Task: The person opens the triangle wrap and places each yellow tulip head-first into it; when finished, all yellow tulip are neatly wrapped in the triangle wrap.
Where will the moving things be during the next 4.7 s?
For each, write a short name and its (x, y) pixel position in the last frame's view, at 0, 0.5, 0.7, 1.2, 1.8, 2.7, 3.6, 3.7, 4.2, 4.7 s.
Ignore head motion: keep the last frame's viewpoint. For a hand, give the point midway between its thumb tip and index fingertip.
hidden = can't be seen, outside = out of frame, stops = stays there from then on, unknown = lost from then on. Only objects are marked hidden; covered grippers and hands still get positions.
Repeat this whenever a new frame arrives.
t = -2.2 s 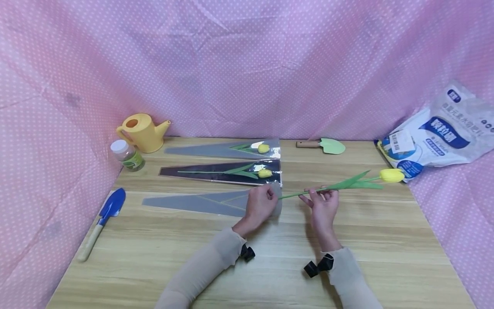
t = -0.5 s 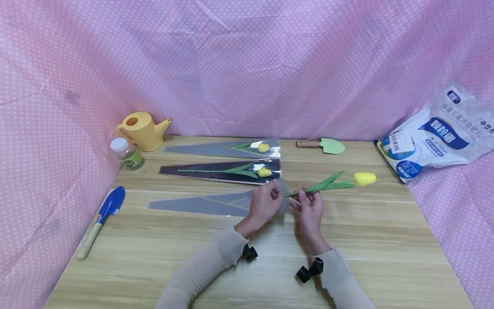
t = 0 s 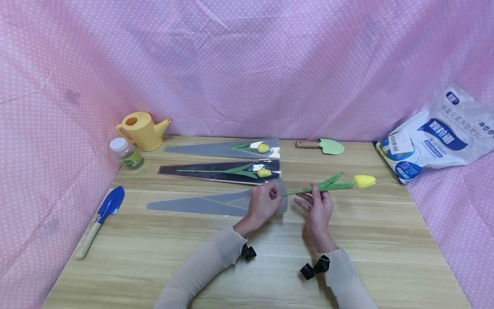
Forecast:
yellow tulip: (322, 188) (310, 190) (307, 191) (299, 190) (296, 192) (288, 191) (283, 194) (282, 194) (274, 196) (271, 197)
right hand: (313, 185) (301, 189) (298, 191) (308, 185) (304, 189) (307, 188) (297, 192) (295, 192) (289, 196) (288, 196)

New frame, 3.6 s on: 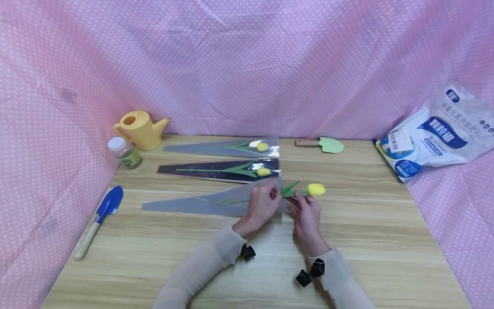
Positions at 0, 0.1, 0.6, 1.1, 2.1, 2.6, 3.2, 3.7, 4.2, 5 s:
yellow tulip: (283, 193) (282, 193) (273, 195) (270, 196) (278, 194) (278, 192) (280, 192) (278, 190) (277, 191) (270, 193)
grey triangular flower wrap: (222, 203) (222, 203) (221, 203) (223, 203) (236, 198) (239, 194) stops
left hand: (278, 196) (278, 196) (280, 197) (284, 196) (257, 196) (253, 193) (254, 191) (252, 189) (254, 190) (256, 192)
right hand: (296, 192) (295, 192) (288, 195) (287, 196) (300, 190) (302, 190) (303, 188) (313, 183) (321, 181) (315, 183)

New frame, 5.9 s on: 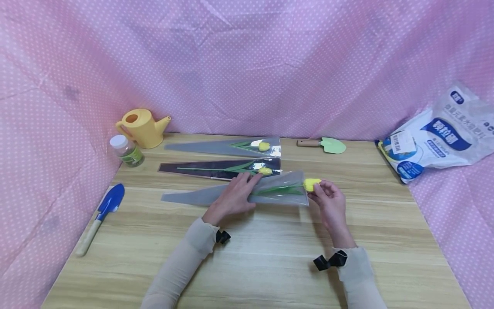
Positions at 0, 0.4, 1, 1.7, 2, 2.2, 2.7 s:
yellow tulip: (270, 192) (263, 193) (259, 191) (251, 191) (248, 191) (246, 192) (235, 194)
grey triangular flower wrap: (242, 193) (241, 193) (239, 192) (239, 192) (238, 192) (237, 192) (228, 192)
left hand: (258, 190) (258, 191) (256, 188) (256, 189) (256, 189) (255, 189) (246, 191)
right hand: (315, 185) (308, 187) (312, 185) (302, 187) (298, 188) (294, 190) (286, 201)

